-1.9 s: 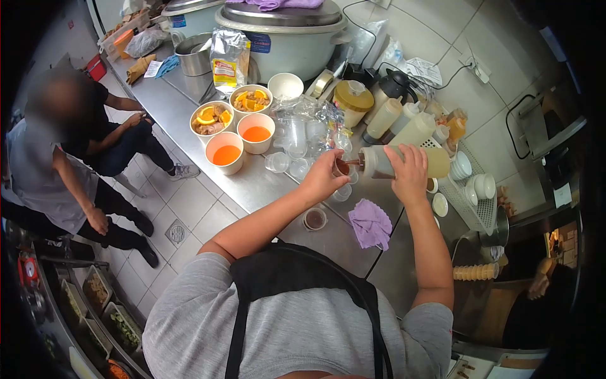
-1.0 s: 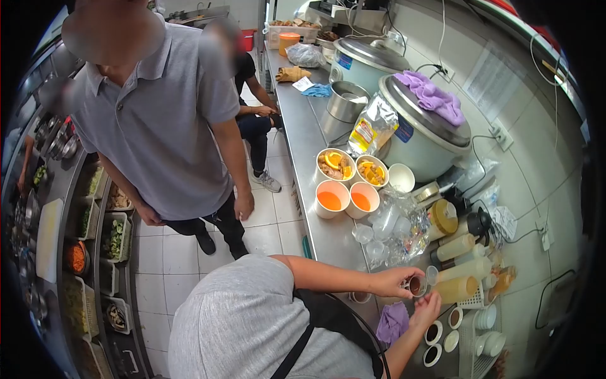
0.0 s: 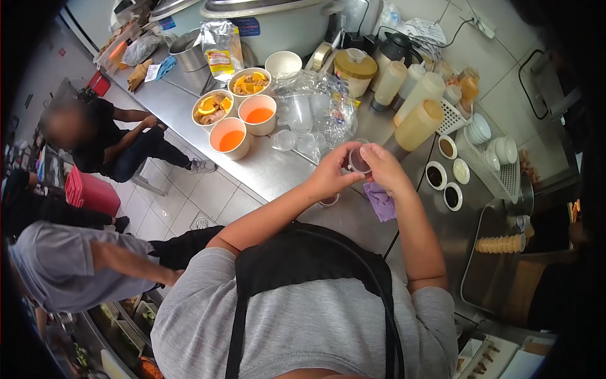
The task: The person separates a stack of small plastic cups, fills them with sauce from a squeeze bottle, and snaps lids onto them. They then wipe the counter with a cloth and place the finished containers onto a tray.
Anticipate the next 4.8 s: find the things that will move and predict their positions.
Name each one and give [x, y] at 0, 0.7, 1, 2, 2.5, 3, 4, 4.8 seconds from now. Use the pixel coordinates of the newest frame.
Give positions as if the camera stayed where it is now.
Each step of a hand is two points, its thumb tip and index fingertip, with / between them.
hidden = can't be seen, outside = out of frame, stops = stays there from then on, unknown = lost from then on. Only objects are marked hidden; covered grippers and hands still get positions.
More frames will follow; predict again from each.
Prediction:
large squeeze bottle of brown sauce: [415, 129] [415, 129] [415, 129] [413, 125] [412, 119] [419, 137] [432, 124] [418, 116]
small clear cup with hinged lid: [359, 158] [350, 159] [336, 180] [330, 191] stops
small clear cup with hinged lid: [353, 164] [353, 164] [353, 164] [353, 164] [365, 120] [368, 120] [382, 109] [359, 99]
left hand: [361, 177]/[361, 145] [351, 131]/[343, 153] [344, 156]/[332, 167] [370, 156]/[362, 141] [371, 137]/[366, 127] [369, 124]/[365, 111] [376, 89]/[384, 103] [350, 87]/[364, 98]
right hand: [362, 147]/[358, 150] [357, 141]/[347, 151] [360, 148]/[367, 147] [404, 133]/[433, 132] [400, 127]/[429, 108] [414, 147]/[411, 115] [430, 129]/[422, 100] [413, 120]/[405, 93]

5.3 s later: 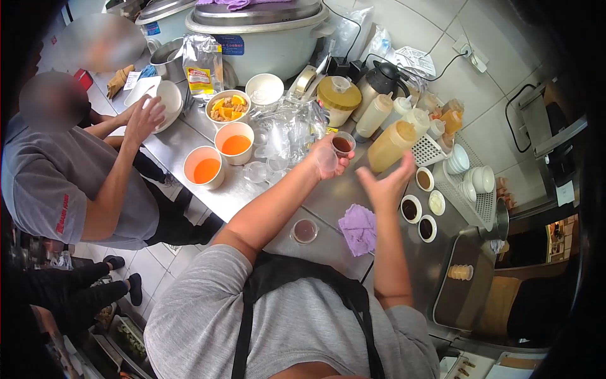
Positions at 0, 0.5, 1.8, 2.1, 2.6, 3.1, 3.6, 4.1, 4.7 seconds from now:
large squeeze bottle of brown sauce: [389, 149] [389, 149] [389, 149] [389, 149] [389, 149] [389, 149] [389, 149] [389, 149] [357, 146]
purple wiping cloth: [358, 229] [358, 229] [358, 229] [358, 229] [341, 170] [312, 199] [334, 235] [301, 232] [302, 232]
stack of lidded sauce cups: [304, 231] [304, 231] [304, 231] [304, 231] [304, 231] [305, 239] [329, 181] stops
small clear cup with hinged lid: [342, 144] [341, 163] [313, 212] [308, 227] [308, 231] [309, 236] [333, 177] stops
small clear cup with hinged lid: hidden hidden hidden hidden hidden hidden hidden [252, 212] [293, 159]
left hand: [335, 132]/[349, 145] [326, 148]/[343, 164] [297, 173]/[291, 190] [289, 191]/[280, 181] [275, 188]/[267, 173] [302, 250]/[306, 223] [326, 199]/[320, 172] [258, 229]/[251, 216] [304, 171]/[292, 140]
right hand: [361, 167]/[400, 149] [337, 160]/[349, 153] [318, 198]/[318, 203] [318, 213]/[325, 210] [338, 179]/[342, 167] [310, 211]/[299, 205] [324, 248]/[317, 237] [321, 226]/[331, 209] [362, 162]/[375, 132]

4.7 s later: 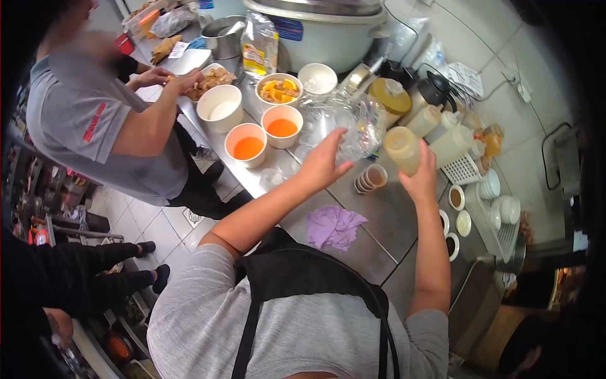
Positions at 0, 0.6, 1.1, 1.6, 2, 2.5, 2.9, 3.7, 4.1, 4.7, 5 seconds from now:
large squeeze bottle of brown sauce: [403, 152] [431, 164] [443, 171] [445, 168] [431, 151] [435, 169] [439, 171] [433, 168] stops
small clear cup with hinged lid: [343, 152] [367, 154] [373, 151] [386, 150] [388, 147] [379, 150] [384, 153] [386, 151] [400, 170] [394, 204] [386, 211]
left hand: [350, 166]/[345, 133] [367, 164]/[364, 125] [376, 163]/[376, 125] [389, 163]/[385, 125] [393, 160]/[390, 123] [383, 163]/[380, 127] [386, 164]/[385, 129] [388, 163]/[384, 127] [395, 186]/[400, 139] [383, 218]/[402, 176] [394, 195]/[391, 197]
right hand: [405, 168]/[424, 140] [427, 172]/[421, 144] [436, 170]/[430, 151] [440, 177]/[438, 148] [420, 169]/[448, 151] [429, 176]/[437, 149] [437, 179]/[437, 153] [429, 176]/[441, 149] [435, 170]/[454, 168] [398, 196]/[391, 208] [393, 202]/[388, 209]

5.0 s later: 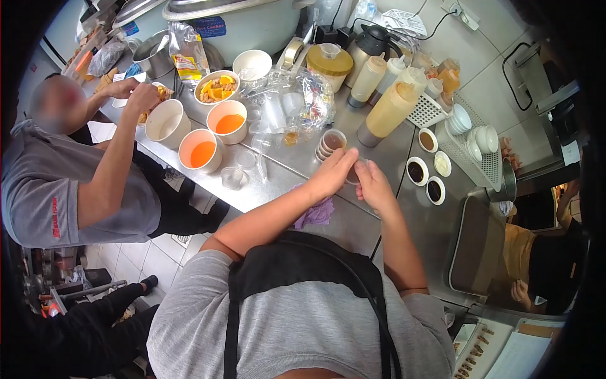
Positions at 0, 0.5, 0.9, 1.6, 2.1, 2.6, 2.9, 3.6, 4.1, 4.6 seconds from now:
small clear cup with hinged lid: [353, 173] [356, 165] [338, 132] [335, 138] stops
small clear cup with hinged lid: [232, 177] [232, 177] [234, 175] [237, 170] [258, 153] [286, 149] [288, 149] [308, 164] [292, 125] [324, 98]
left hand: [355, 155]/[354, 158] [356, 141]/[349, 156] [293, 120]/[289, 123] [246, 178]/[226, 164] [261, 152]/[238, 137] [269, 156]/[251, 132] [287, 154]/[285, 135] [301, 172]/[306, 149] [282, 113]/[297, 114] [310, 86]/[330, 100]
right hand: [357, 162]/[356, 171] [364, 146]/[350, 154] [345, 116]/[350, 124] [360, 142]/[392, 129] [377, 113]/[414, 110] [320, 166]/[351, 140] [323, 171]/[339, 159] [320, 168]/[318, 172] [378, 117]/[414, 109] [384, 116]/[378, 85]

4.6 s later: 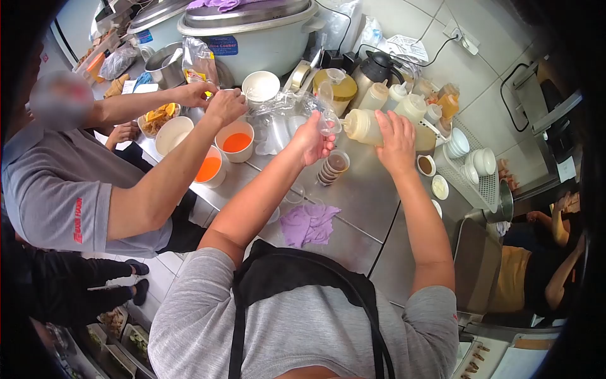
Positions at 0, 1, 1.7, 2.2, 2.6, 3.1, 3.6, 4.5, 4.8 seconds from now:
stack of lidded sauce cups: [330, 171] [330, 171] [330, 171] [330, 171] [330, 171] [330, 171] [330, 171] [425, 226] [489, 272]
small clear cup with hinged lid: [329, 124] [337, 120] [361, 161] [366, 179] [377, 171] [363, 150] [338, 157] [436, 224] [497, 277]
left hand: [315, 112]/[333, 126] [324, 109]/[344, 124] [353, 143]/[370, 171] [360, 155]/[364, 180] [376, 142]/[377, 169] [361, 125]/[354, 144] [318, 155]/[318, 154] [412, 234]/[420, 211] [450, 265]/[457, 243]
right hand: [384, 142]/[379, 113] [389, 137]/[390, 110] [401, 130]/[382, 134] [361, 163]/[355, 170] [384, 154]/[379, 169] [370, 131]/[357, 148] [342, 139]/[352, 149] [449, 225]/[419, 215] [498, 287]/[482, 269]

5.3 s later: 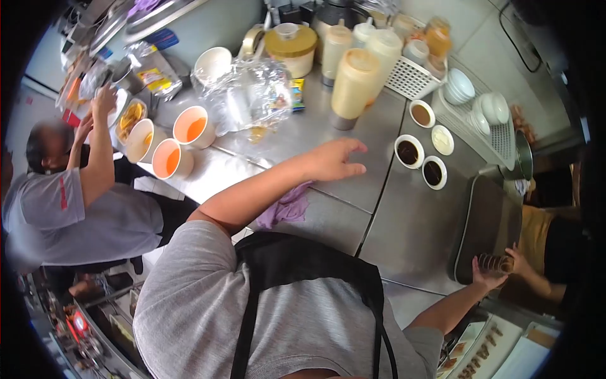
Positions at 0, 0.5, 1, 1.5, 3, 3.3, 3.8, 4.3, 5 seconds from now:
large squeeze bottle of brown sauce: [352, 88] [352, 88] [352, 88] [352, 88] [352, 88] [352, 88] [391, 66] [433, 0] [365, 3]
purple wiping cloth: [287, 207] [287, 207] [276, 199] [268, 103] [306, 151] stops
crinkled clear plastic bag: [244, 97] [250, 82] [242, 79] [237, 71] [239, 84] [250, 87] [256, 91] [246, 83] [284, 37]
stack of empty clear plastic cups: [237, 106] [236, 108] [236, 109] [223, 109] [226, 99] [233, 102] [246, 100] [246, 91] [236, 88]
left hand: [361, 170]/[362, 148] [274, 120]/[272, 87] [233, 92]/[230, 90] [218, 83]/[218, 79] [261, 132]/[269, 119] [228, 102]/[224, 93] [257, 125]/[252, 78] [254, 110]/[237, 74] [232, 102]/[243, 72]
right hand: [507, 269]/[499, 259] [502, 277]/[499, 269] [278, 212]/[269, 197] [259, 101]/[262, 92] [320, 113]/[356, 95] [331, 85]/[388, 60] [388, 44]/[425, 27] outside [336, 51]/[339, 39]

